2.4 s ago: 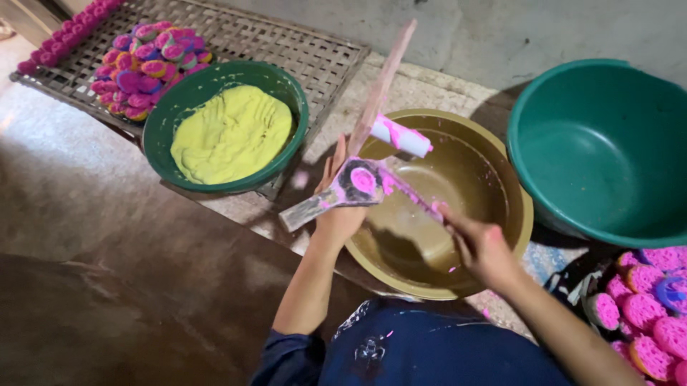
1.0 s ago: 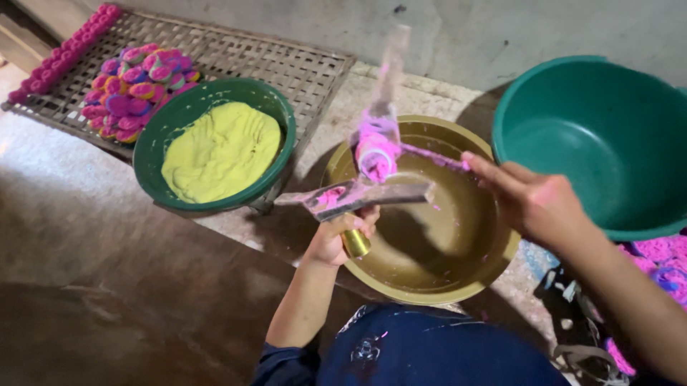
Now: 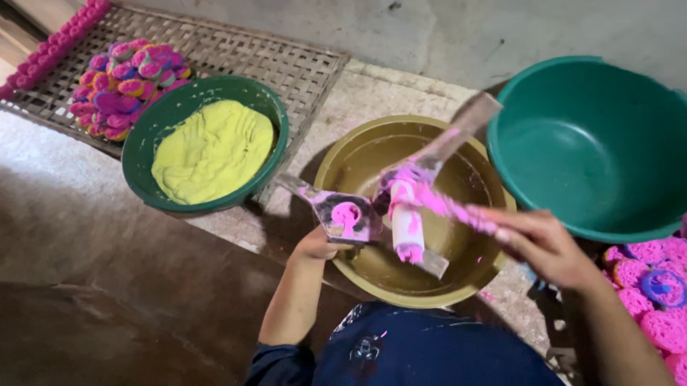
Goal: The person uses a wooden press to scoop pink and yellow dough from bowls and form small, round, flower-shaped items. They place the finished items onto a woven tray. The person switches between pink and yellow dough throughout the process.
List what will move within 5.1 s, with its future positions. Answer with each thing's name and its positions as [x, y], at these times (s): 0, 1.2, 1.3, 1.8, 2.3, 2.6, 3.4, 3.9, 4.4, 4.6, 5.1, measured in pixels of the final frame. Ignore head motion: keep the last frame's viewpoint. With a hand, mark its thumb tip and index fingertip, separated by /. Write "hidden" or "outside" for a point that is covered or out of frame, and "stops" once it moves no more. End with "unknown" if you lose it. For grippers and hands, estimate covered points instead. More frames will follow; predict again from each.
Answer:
wooden dough press: [374, 206] [365, 204] [363, 202] [361, 201] [392, 195] [351, 174] [355, 178] [369, 183] [385, 191] [354, 188] [426, 217]
thin scooping stick: [462, 213] [468, 207] [465, 197] [468, 204] [437, 215] [430, 197] [475, 196] [445, 207] [427, 210] [422, 215] [394, 211]
left hand: [357, 246]/[364, 214] [351, 230]/[360, 193] [355, 225]/[365, 190] [359, 226]/[372, 182] [401, 216]/[397, 177] [366, 187]/[338, 148] [359, 213]/[355, 192] [360, 222]/[364, 211] [394, 214]/[387, 172] [363, 205]/[356, 176] [410, 264]/[419, 252]
right hand: [487, 229]/[467, 206] [504, 228]/[475, 204] [499, 227]/[469, 199] [485, 217]/[462, 203] [465, 230]/[426, 197] [460, 224]/[448, 195] [489, 219]/[478, 196] [467, 219]/[455, 197] [448, 219]/[438, 203] [465, 239]/[446, 212] [461, 216]/[450, 202]

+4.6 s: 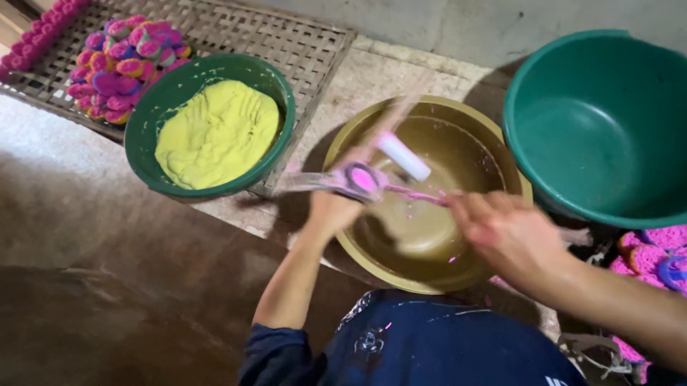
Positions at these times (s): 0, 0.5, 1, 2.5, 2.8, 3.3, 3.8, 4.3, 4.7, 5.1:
wooden dough press: [365, 169] [440, 201] [662, 351] outside outside outside outside outside outside outside
thin scooping stick: [432, 198] [417, 193] [405, 189] stops
left hand: [374, 188]/[367, 157] [420, 248]/[430, 236] [622, 351]/[623, 328] outside outside outside outside outside outside outside
right hand: [482, 225]/[462, 196] [477, 200]/[465, 185] outside outside outside outside outside outside outside outside

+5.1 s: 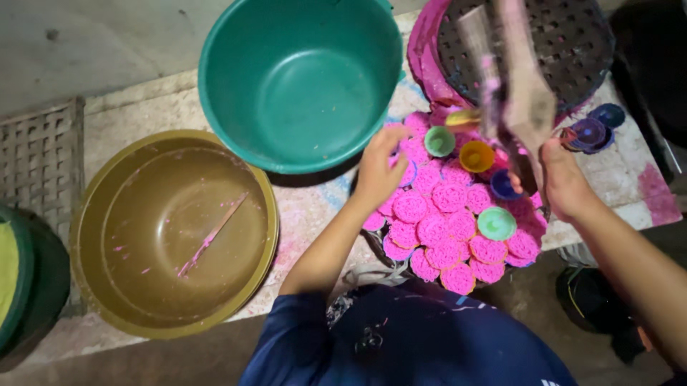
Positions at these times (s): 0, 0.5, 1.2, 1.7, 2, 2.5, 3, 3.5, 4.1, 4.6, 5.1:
wooden dough press: [517, 99] [464, 109] [459, 112] [460, 109] [466, 99] [476, 104] [528, 68] [505, 73] hidden hidden hidden
thin scooping stick: [213, 236] [213, 236] [213, 236] [213, 236] [213, 236] [213, 236] [213, 236] [213, 236] [213, 236] [204, 248] [145, 238]
olive-brown plastic basin: [175, 234] [175, 234] [175, 234] [175, 234] [175, 234] [175, 234] [175, 234] [175, 234] [175, 234] [166, 249] outside
left hand: [411, 152]/[413, 129] [379, 42]/[406, 59] [385, 47]/[403, 69] [389, 41]/[406, 61] [396, 33]/[415, 53] [404, 58]/[444, 77] [416, 134]/[412, 93] [332, 219]/[337, 191] [142, 338]/[152, 331] [166, 339]/[161, 318] outside
right hand: [548, 139]/[510, 164] [507, 120]/[503, 150] [494, 128]/[500, 154] [496, 117]/[504, 146] [506, 112]/[510, 133] [517, 119]/[524, 144] [561, 103]/[547, 138] [513, 97]/[544, 88] [250, 212]/[234, 205] [189, 260]/[178, 250] [12, 308]/[13, 300]

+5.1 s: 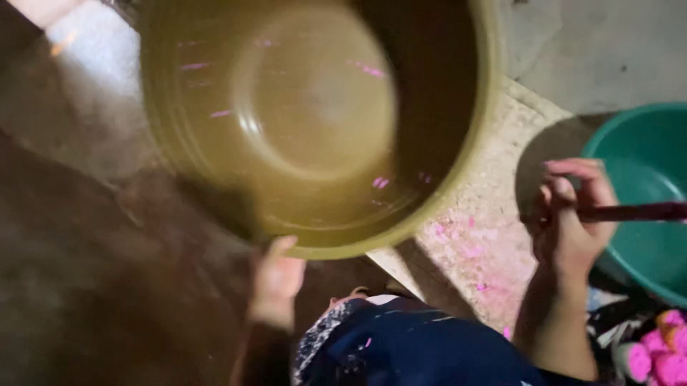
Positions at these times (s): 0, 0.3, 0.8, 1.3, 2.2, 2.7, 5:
thin scooping stick: [633, 212] [466, 136] hidden hidden [440, 143] [541, 257] [506, 212]
olive-brown plastic basin: [320, 102] [86, 173] [184, 158] [209, 84] [217, 102] hidden hidden
green bowl of yellow dough: [538, 159] [538, 159] [373, 87] [377, 117] [328, 103] [431, 189] [461, 176]
left hand: [288, 241]/[286, 226] [184, 254]/[186, 246] [203, 187]/[210, 192] [218, 109]/[209, 116] [270, 118]/[266, 90] [360, 172]/[368, 139] outside
right hand: [553, 178]/[551, 171] [427, 154]/[416, 154] [451, 123]/[443, 119] [415, 140]/[414, 140] [401, 157]/[411, 151] [480, 260]/[488, 254] outside

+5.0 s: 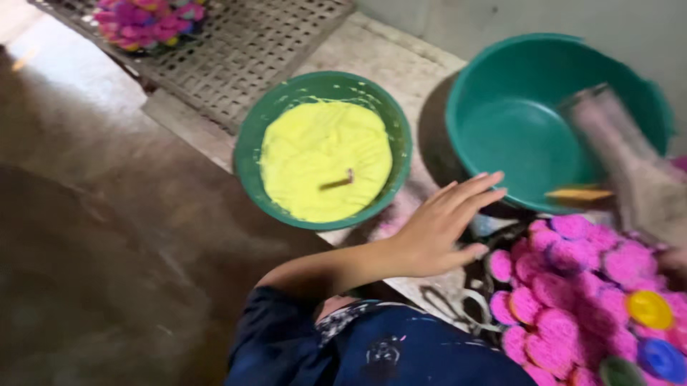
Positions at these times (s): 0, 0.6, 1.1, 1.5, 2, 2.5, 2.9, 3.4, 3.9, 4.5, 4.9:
wooden dough press: [639, 182] [294, 303] [256, 180] [245, 120] [236, 127] [241, 120] [299, 155] [299, 157] [292, 157] [280, 150] [279, 152]
thin scooping stick: [348, 177] [348, 177] [353, 187] [356, 193] [285, 135] [333, 215] [332, 155] [312, 163] [318, 160] [324, 150] [297, 165]
left hand: [475, 250]/[490, 200] [292, 283]/[319, 270] [216, 201]/[249, 197] [260, 145]/[255, 133] [260, 143]/[253, 132] [264, 138]/[257, 128] [308, 178]/[295, 140] [305, 177]/[302, 141] [300, 180]/[291, 147] [282, 165]/[277, 127] [288, 163]/[284, 139]
right hand: [622, 258]/[651, 248] [321, 299]/[343, 274] [364, 140]/[332, 126] [369, 204]/[376, 206] [314, 142]/[294, 132] [350, 222]/[335, 210] [353, 164]/[350, 156] [335, 182]/[333, 172] [348, 171]/[344, 165] [353, 171]/[350, 162] [306, 181]/[302, 171]

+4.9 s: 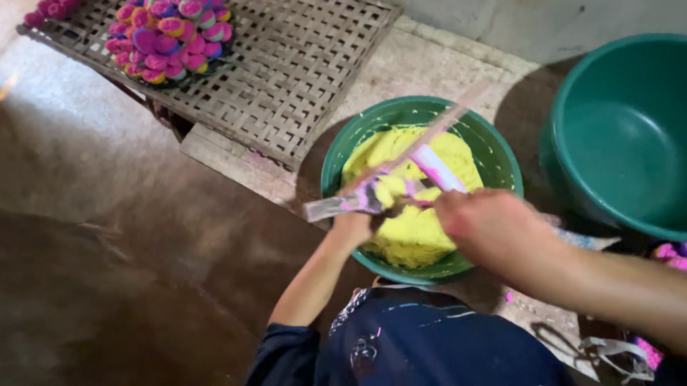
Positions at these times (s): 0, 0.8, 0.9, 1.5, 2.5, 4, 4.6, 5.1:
wooden dough press: [386, 184] [385, 152] [370, 139] [451, 193] outside outside outside outside
thin scooping stick: [427, 204] [430, 196] [419, 209] outside stops
round tray of pink dough flowers: [666, 311] [666, 311] [666, 311] [666, 311] [666, 311] outside outside outside
left hand: [399, 197]/[390, 169] [402, 169]/[387, 137] [393, 161]/[372, 126] [436, 247]/[446, 249] outside [649, 220]/[651, 222] outside outside
right hand: [458, 228]/[450, 216] [438, 211]/[434, 189] [428, 225]/[419, 202] [482, 208]/[509, 159] outside outside outside outside

